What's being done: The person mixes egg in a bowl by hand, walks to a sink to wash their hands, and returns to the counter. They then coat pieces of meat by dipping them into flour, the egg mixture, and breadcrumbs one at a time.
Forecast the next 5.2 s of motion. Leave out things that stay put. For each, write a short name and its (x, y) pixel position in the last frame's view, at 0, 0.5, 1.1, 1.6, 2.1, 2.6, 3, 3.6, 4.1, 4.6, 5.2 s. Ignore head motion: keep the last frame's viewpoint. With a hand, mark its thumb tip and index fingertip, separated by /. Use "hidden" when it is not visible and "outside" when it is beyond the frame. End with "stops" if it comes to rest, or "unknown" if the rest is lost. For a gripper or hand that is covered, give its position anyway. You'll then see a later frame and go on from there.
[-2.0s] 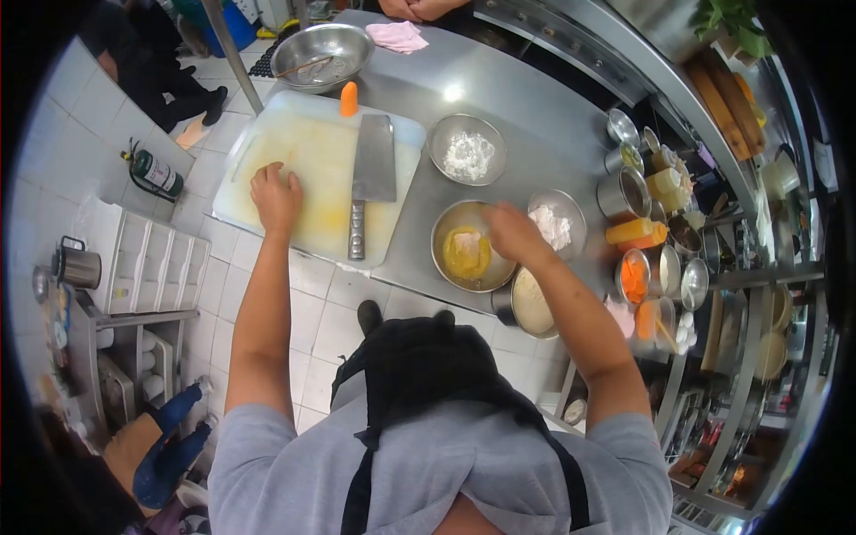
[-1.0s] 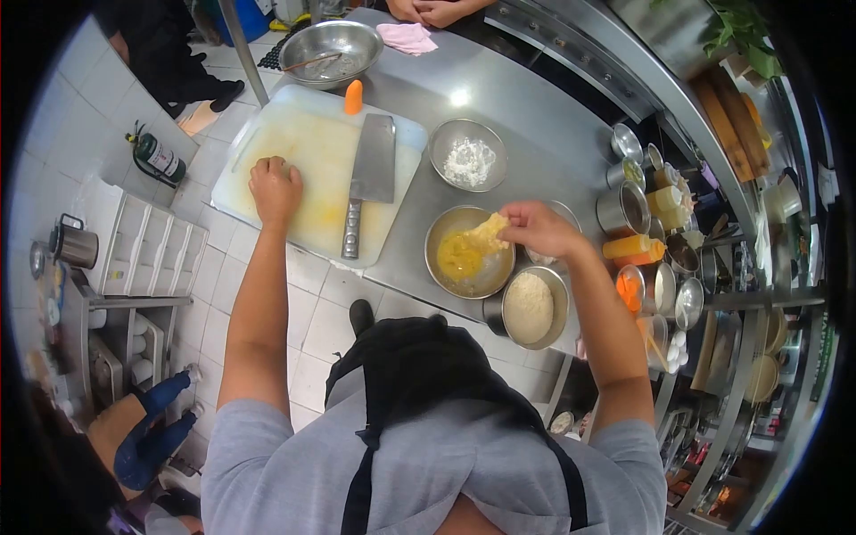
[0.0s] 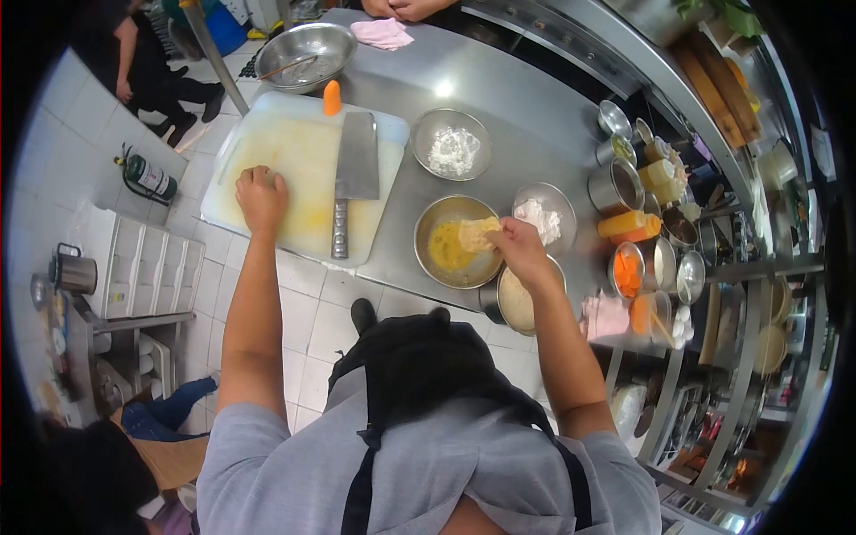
coated meat piece: (477, 234) (564, 252) (515, 292) (531, 289) (527, 289) (516, 288) (535, 292) (533, 291) (520, 287) hidden hidden
right hand: (491, 234)/(488, 235) (580, 256)/(573, 246) (533, 318)/(541, 279) (543, 292)/(545, 277) (533, 273)/(530, 282) (514, 307)/(522, 283) (550, 295)/(549, 275) (545, 298)/(548, 288) (526, 277)/(528, 280) (525, 295)/(529, 296) (463, 230)/(455, 213)

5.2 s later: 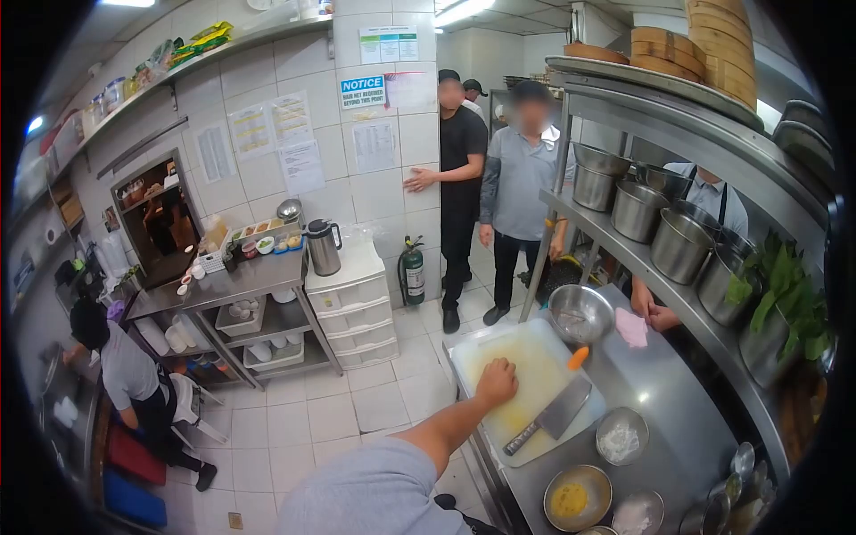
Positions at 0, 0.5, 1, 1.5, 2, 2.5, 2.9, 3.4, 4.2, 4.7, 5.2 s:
coated meat piece: hidden hidden outside (640, 447) (617, 438) stops
coated meat piece: hidden hidden hidden hidden hidden (628, 509) (633, 502) (563, 501) (564, 491) (571, 492) (624, 469)
right hand: (584, 493)/(588, 480) outside outside (646, 448)/(650, 438) (659, 455)/(664, 448) (629, 518)/(635, 505) (631, 508)/(637, 498) (566, 507)/(564, 497) (567, 496)/(566, 488) (579, 499)/(583, 487) (627, 477)/(632, 466)

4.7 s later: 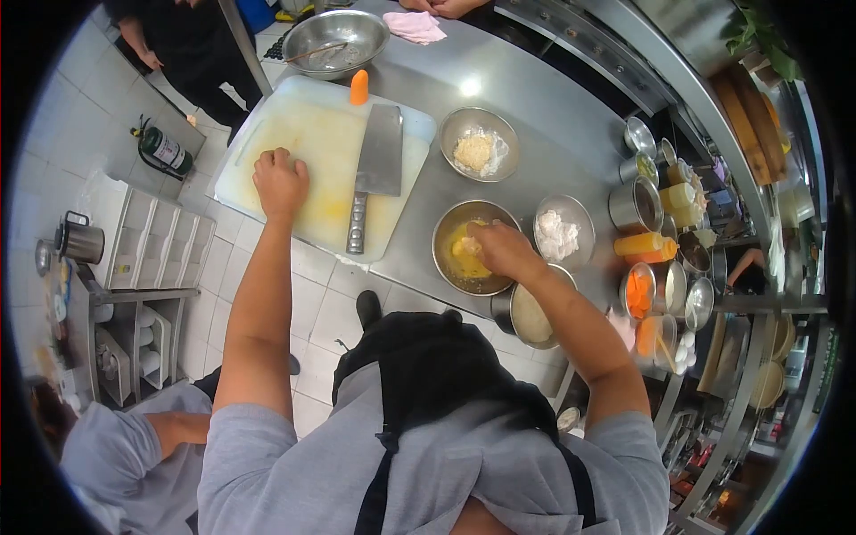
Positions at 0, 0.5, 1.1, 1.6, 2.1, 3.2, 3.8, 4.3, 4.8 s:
coated meat piece: (467, 246) (526, 216) (500, 246) (510, 250) (516, 244) (537, 303) (548, 297) (547, 297) (526, 297)
right hand: (482, 250)/(475, 233) (537, 226)/(535, 206) (508, 255)/(502, 238) (508, 259)/(505, 248) (520, 251)/(519, 239) (540, 332)/(548, 294) (558, 299)/(559, 285) (551, 298)/(548, 302) (526, 281)/(524, 279)

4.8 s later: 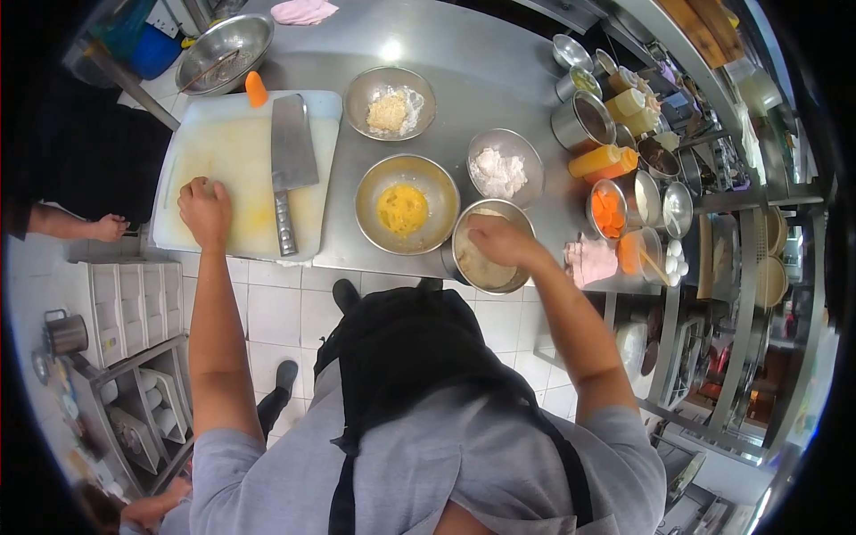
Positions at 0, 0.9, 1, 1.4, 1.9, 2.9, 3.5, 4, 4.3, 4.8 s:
coated meat piece: (477, 247) (485, 249) (489, 249) (483, 251) (488, 237) (493, 232) (485, 235) (479, 236) stops
right hand: (472, 231)/(471, 229) (495, 264)/(496, 237) (495, 258)/(493, 235) (477, 246)/(478, 248) (477, 221)/(479, 226) (501, 239)/(500, 225) (477, 229)/(478, 227) (488, 234)/(493, 215) (473, 247)/(492, 212) (482, 250)/(488, 234)

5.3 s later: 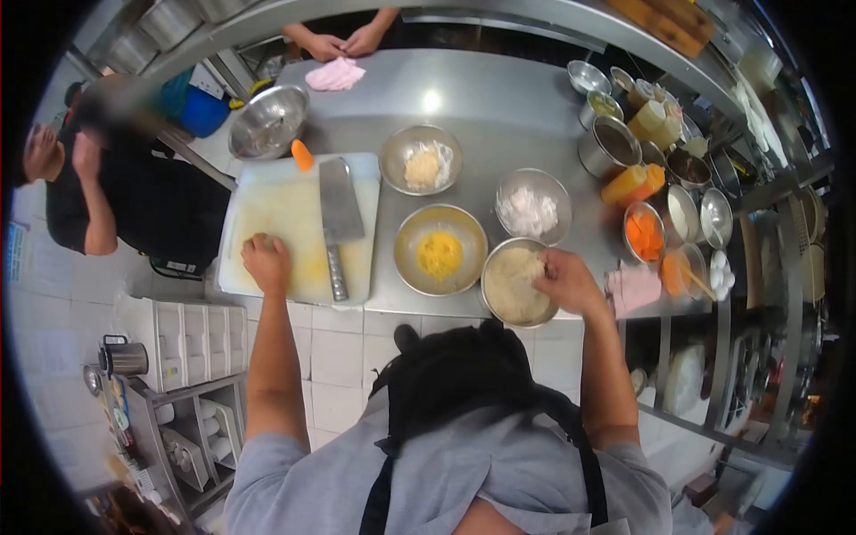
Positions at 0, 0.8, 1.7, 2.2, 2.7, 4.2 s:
coated meat piece: (527, 273) (549, 252) (427, 163) stops
coated meat piece: hidden hidden hidden (515, 203) (516, 192) (541, 276)
left hand: (276, 242)/(266, 236) (272, 240)/(263, 234) (271, 241)/(260, 235) (270, 243)/(260, 236) (314, 272)/(305, 258) (299, 288)/(292, 281)
right hand: (538, 283)/(535, 267) (555, 251)/(543, 233) (441, 137)/(444, 135) (519, 210)/(526, 196) (516, 195)/(521, 184) (550, 288)/(541, 258)

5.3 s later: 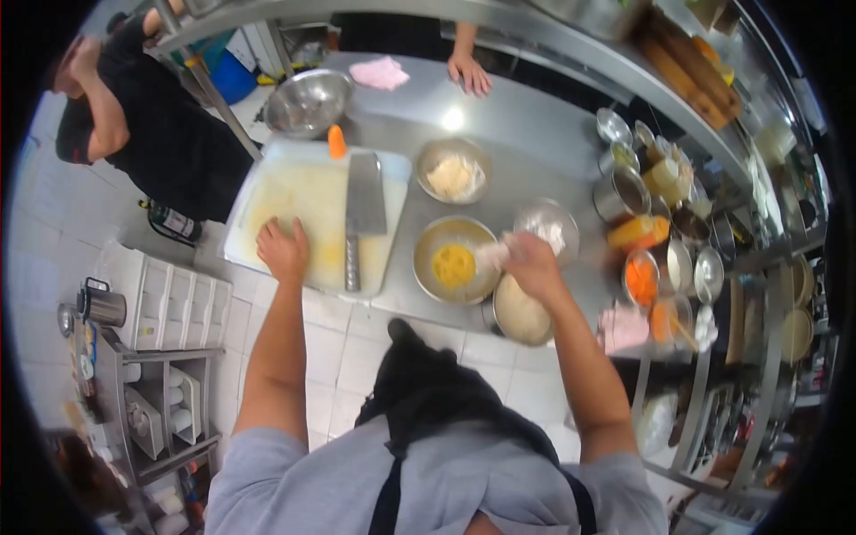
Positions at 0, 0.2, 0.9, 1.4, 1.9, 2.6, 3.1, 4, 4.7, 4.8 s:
coated meat piece: (491, 255) (469, 240) (444, 255) (446, 254) (457, 238) (517, 244) (520, 301) (534, 295) (518, 292) (526, 286)
right hand: (503, 260)/(506, 243) (475, 247)/(478, 233) (452, 254)/(448, 239) (455, 261)/(452, 247) (465, 242)/(461, 228) (522, 251)/(519, 234) (538, 301)/(533, 281) (537, 285)/(536, 291) (513, 282)/(513, 284) (527, 274)/(523, 280)

